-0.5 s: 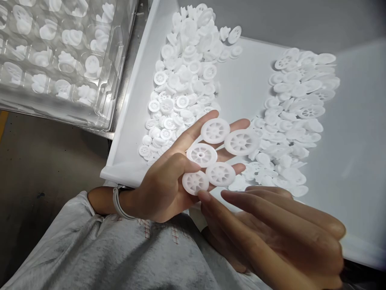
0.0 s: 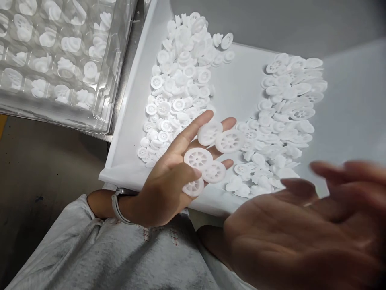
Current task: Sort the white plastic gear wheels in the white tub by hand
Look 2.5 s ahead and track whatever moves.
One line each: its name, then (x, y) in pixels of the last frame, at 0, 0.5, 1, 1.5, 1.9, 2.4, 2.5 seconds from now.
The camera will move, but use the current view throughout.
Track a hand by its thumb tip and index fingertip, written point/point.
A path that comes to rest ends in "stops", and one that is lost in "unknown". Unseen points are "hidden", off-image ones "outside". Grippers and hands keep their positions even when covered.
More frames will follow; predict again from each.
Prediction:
bunch of five white gear wheels: (209, 156) (286, 182) (323, 202) (327, 205) (316, 202) (313, 206) (315, 205)
left hand: (217, 172)/(221, 109) (260, 133)/(269, 86) (235, 155)/(249, 133) (314, 204)/(303, 132) (320, 201)/(326, 135) (310, 203)/(317, 142) (308, 203)/(314, 142)

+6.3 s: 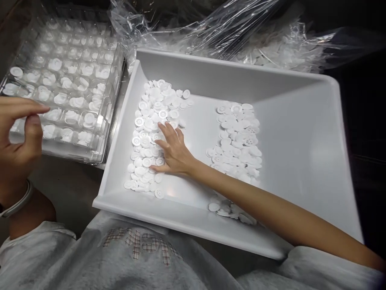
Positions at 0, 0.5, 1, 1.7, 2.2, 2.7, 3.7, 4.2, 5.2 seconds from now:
handful of white gear wheels: hidden (158, 152) (157, 147) (168, 134) (212, 136) (121, 188) (140, 198) (143, 183) (151, 187)
right hand: (148, 167)/(151, 142) (148, 161)/(148, 147) (149, 151)/(149, 143) (156, 131)/(158, 126) (192, 139)/(180, 147) (114, 193)/(116, 175) (137, 201)/(131, 189) (149, 169)/(144, 172) (141, 188)/(139, 167)

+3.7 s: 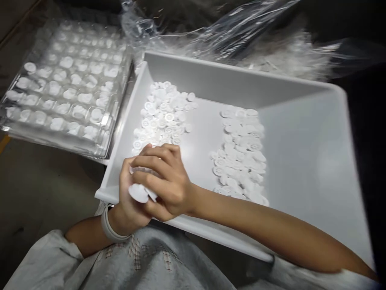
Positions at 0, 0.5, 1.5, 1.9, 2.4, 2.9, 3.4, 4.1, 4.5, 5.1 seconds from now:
handful of white gear wheels: (142, 190) (145, 175) (153, 181) (155, 178) (154, 175) (161, 178) (161, 177) stops
white plastic gear wheel: hidden hidden (141, 176) (160, 141) hidden hidden hidden hidden hidden hidden
left hand: (139, 147)/(152, 151) (144, 157)/(143, 157) (148, 157)/(155, 155) (148, 156)/(156, 144) (146, 154)/(157, 139) (153, 157)/(168, 143) (153, 158)/(169, 144) (156, 156)/(174, 145) stops
right hand: (139, 191)/(134, 181) (153, 160)/(147, 164) (143, 180)/(143, 160) (162, 124)/(163, 112) (157, 160)/(149, 151) (165, 152)/(168, 155) (179, 156)/(173, 150) (196, 171)/(185, 170) (202, 173)/(185, 172) unknown

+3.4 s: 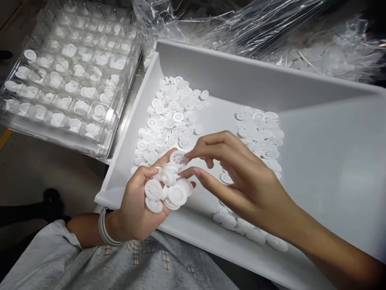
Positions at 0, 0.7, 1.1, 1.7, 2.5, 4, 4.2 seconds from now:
white plastic gear wheel: hidden (192, 174) (197, 172) (197, 170) (197, 170) (199, 173) (199, 173)
left hand: (159, 164)/(178, 149) (163, 163)/(184, 152) (164, 165)/(183, 152) (164, 164)/(183, 151) (163, 166)/(178, 149) (167, 168)/(182, 152) (166, 167)/(183, 153)
right hand: (190, 167)/(183, 158) (207, 182)/(196, 183) (214, 186)/(195, 185) unknown

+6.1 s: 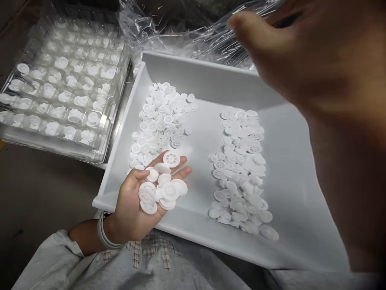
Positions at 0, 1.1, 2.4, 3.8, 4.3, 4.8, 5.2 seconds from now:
white plastic gear wheel: hidden (169, 191) (172, 188) (171, 189) (185, 186) (220, 179) (244, 174)

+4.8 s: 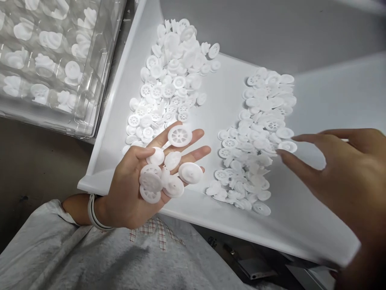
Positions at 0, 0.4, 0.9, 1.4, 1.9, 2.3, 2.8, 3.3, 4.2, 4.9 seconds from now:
handful of white gear wheels: (166, 168) (162, 168) (165, 171) (163, 171) (162, 171) (165, 175) (162, 172) (163, 169) (158, 180) (161, 175)
white plastic gear wheel: (255, 157) (288, 150) (288, 150) (288, 150) (288, 150) (288, 150) (288, 150) (288, 150) hidden hidden
white plastic gear wheel: (191, 172) (192, 177) (209, 154) (207, 152) (206, 153) (211, 157) (204, 148) (197, 144) hidden hidden
left hand: (162, 146)/(181, 119) (162, 146)/(182, 120) (167, 145)/(186, 125) (164, 144)/(186, 125) (163, 142)/(186, 125) (168, 147)/(192, 126) (161, 144)/(177, 121) (159, 142)/(174, 120) (151, 140)/(176, 148) (156, 140)/(189, 122)

